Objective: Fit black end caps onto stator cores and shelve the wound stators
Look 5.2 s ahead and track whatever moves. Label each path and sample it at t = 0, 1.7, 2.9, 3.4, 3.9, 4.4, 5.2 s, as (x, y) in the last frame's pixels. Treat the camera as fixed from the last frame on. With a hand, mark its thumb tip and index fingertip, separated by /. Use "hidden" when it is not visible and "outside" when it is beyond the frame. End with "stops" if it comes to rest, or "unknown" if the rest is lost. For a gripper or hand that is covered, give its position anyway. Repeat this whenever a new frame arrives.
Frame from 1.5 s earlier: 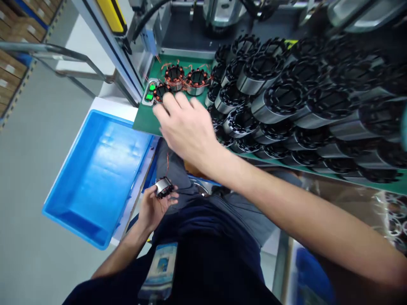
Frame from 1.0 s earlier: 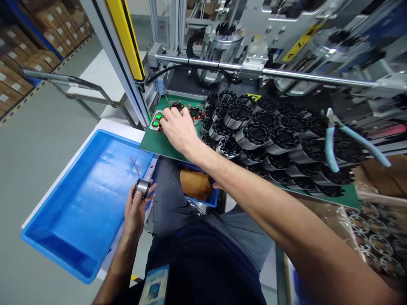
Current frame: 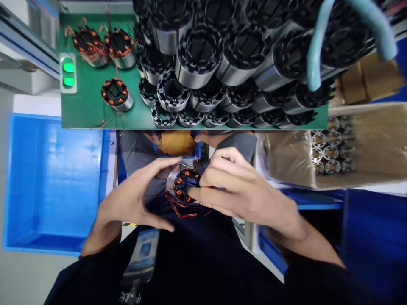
copper-wound stator: (183, 185) (171, 162) (173, 164) (189, 193) (192, 209) (191, 191) (191, 190)
left hand: (177, 226)/(182, 154) (194, 169)/(175, 149) (179, 169)/(182, 160) (198, 217)/(191, 176) (201, 222)/(201, 191) (210, 210)/(204, 174) (199, 189)/(195, 179)
right hand: (194, 188)/(191, 192) (221, 183)/(212, 173) (185, 197)/(193, 196) (210, 174)/(207, 179) (215, 183)/(216, 184) (216, 203)/(216, 203) (215, 185)/(194, 157)

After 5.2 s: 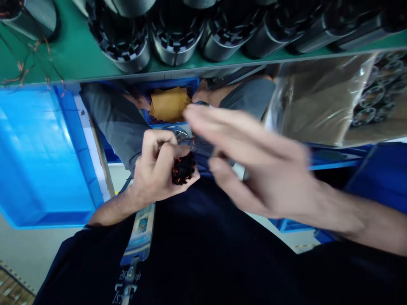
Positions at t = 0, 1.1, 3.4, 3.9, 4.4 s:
copper-wound stator: (182, 168) (192, 176) outside stops
copper-wound stator: hidden hidden outside hidden (142, 168)
left hand: (194, 164)/(186, 154) (200, 195)/(196, 154) outside unknown

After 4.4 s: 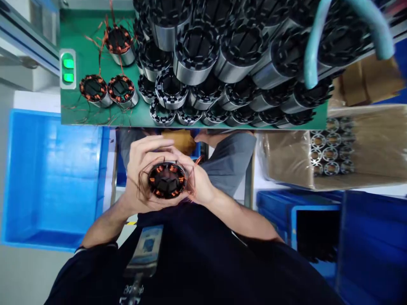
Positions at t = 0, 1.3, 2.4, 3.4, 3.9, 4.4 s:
copper-wound stator: (167, 180) hidden (173, 165) (175, 193) (179, 181) (180, 183)

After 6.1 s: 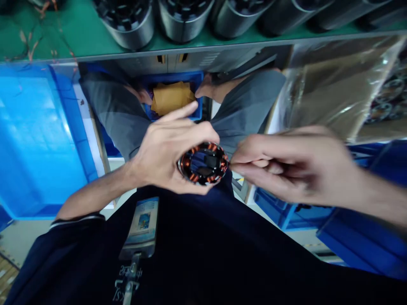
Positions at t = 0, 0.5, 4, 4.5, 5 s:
copper-wound stator: (203, 164) (209, 162) hidden outside outside
left hand: (220, 177)/(216, 157) (211, 166)/(222, 177) unknown

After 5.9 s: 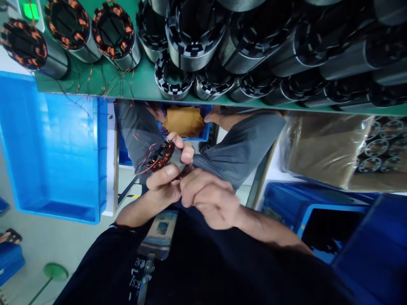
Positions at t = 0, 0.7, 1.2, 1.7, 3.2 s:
copper-wound stator: (167, 158) (184, 153) (184, 148) (174, 155) (190, 198)
left hand: (183, 164)/(182, 148) (188, 163)/(199, 142) (189, 154)/(189, 146) (194, 163)/(182, 148) (205, 219)/(211, 184)

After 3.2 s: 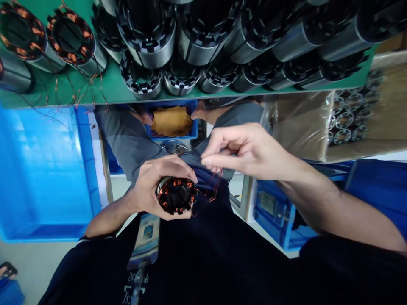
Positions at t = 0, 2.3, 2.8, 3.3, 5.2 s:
copper-wound stator: (176, 195) (182, 178) (184, 191) (201, 186) (161, 164)
left hand: (196, 213)/(192, 177) (203, 194)/(202, 171) (192, 198)/(187, 177) (202, 187)/(213, 187) (197, 184)/(173, 144)
right hand: (204, 169)/(210, 159) (206, 181)/(211, 187) (198, 189)/(211, 196) (234, 190)/(219, 182) unknown

